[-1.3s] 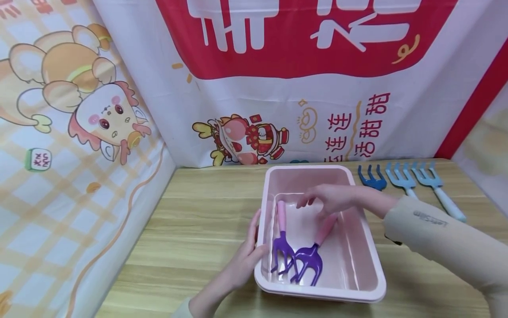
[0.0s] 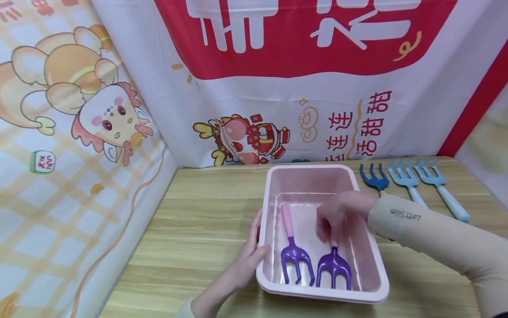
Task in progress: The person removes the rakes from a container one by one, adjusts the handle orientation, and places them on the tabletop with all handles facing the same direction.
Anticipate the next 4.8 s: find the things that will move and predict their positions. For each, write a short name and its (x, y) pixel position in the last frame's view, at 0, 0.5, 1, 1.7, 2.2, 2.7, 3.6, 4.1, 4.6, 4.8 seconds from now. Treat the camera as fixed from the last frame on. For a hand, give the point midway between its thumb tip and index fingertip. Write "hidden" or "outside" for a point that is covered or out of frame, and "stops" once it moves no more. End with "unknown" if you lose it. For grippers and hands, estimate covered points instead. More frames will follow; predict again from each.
purple three-pronged rake with pink handle: (334, 249) (334, 248) (333, 241) (330, 220) (339, 200) (365, 180) (438, 198) (452, 228) (455, 258) (448, 264)
right hand: (324, 240) (328, 241) (326, 232) (332, 210) (341, 196) (369, 183) (443, 203) (459, 236) (456, 264) (448, 266)

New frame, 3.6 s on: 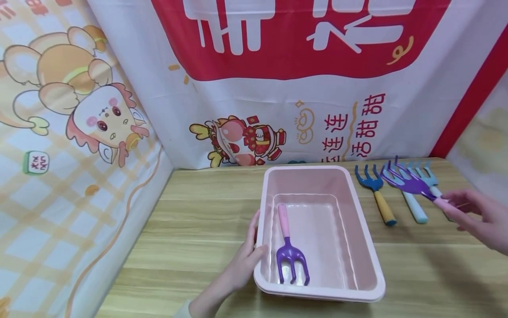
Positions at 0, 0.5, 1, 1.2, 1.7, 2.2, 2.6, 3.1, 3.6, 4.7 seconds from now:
purple three-pronged rake with pink handle: (432, 197) (445, 227) (448, 255) (441, 262) (426, 266) (419, 264) (415, 266) stops
right hand: (436, 203) (451, 234) (449, 261) (441, 264) (426, 267) (417, 264) (411, 267) (410, 251) (371, 205) (287, 209)

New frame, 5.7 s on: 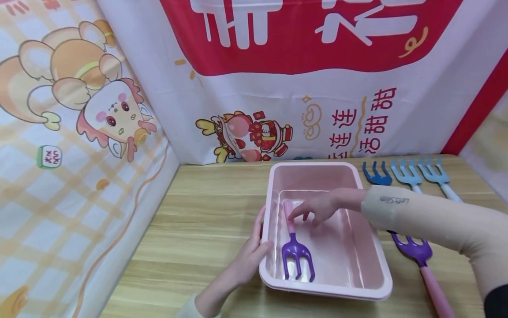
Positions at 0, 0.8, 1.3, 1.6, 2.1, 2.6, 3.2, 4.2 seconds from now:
purple three-pronged rake with pink handle: (293, 236) (308, 238) (322, 241) (326, 242) (332, 241) (329, 238) (321, 222) (372, 181)
right hand: (294, 224) (302, 221) (315, 234) (321, 236) (328, 238) (326, 232) (326, 216) (376, 184)

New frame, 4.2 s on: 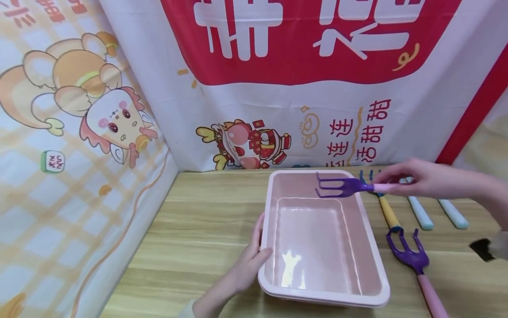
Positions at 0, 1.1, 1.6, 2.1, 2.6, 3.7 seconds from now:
purple three-pronged rake with pink handle: (369, 188) hidden hidden (475, 274) (466, 271) (456, 269)

